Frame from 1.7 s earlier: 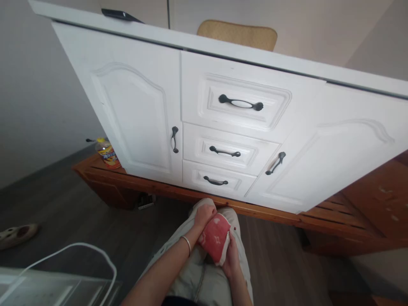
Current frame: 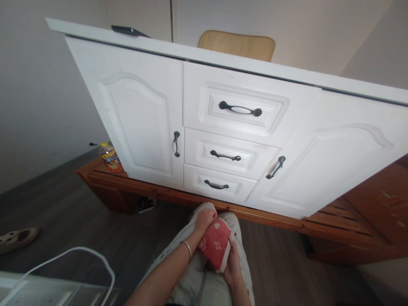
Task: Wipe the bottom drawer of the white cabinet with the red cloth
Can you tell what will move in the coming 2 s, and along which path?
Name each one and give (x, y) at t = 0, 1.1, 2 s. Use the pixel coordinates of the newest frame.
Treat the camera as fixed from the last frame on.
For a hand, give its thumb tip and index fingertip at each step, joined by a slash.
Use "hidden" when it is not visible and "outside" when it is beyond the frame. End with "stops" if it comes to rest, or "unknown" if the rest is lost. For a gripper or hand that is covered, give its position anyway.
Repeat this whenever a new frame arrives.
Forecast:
left hand: (214, 215)/(215, 218) (214, 214)/(214, 219) (222, 189)/(222, 188)
right hand: (228, 237)/(220, 235) (222, 244)/(218, 237) (221, 243)/(219, 240)

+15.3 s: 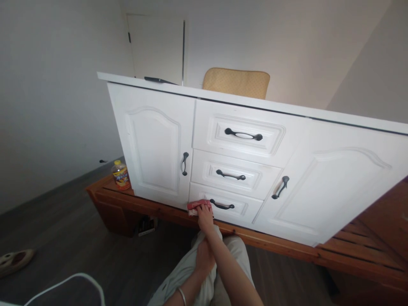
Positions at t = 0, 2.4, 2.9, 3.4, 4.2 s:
red patterned cloth: (198, 206) (238, 245) (241, 203) (199, 190) (217, 195)

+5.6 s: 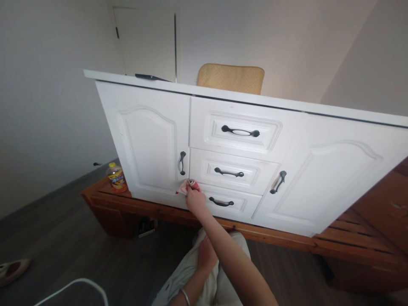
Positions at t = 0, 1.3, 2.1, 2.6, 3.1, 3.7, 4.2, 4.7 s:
red patterned cloth: (187, 187) (237, 197) (190, 187) (238, 197) (263, 203) (227, 193) (191, 187) (216, 194)
right hand: (191, 194)/(189, 184) (236, 205)/(235, 196) (192, 195)/(191, 187) (240, 207)/(237, 194) (264, 211)/(263, 201) (222, 199)/(227, 194) (193, 195)/(193, 184) (217, 202)/(216, 188)

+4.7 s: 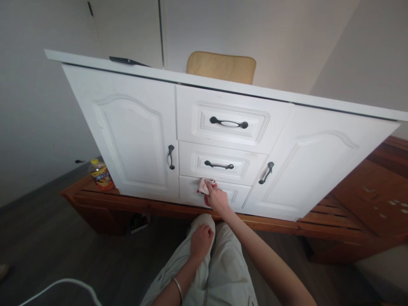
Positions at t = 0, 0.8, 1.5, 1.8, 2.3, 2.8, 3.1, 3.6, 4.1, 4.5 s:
red patterned cloth: (207, 187) (254, 197) (228, 235) stops
right hand: (208, 194)/(207, 181) (255, 203)/(255, 197) (235, 234)/(229, 229) (233, 234)/(229, 228) (232, 235)/(230, 229) stops

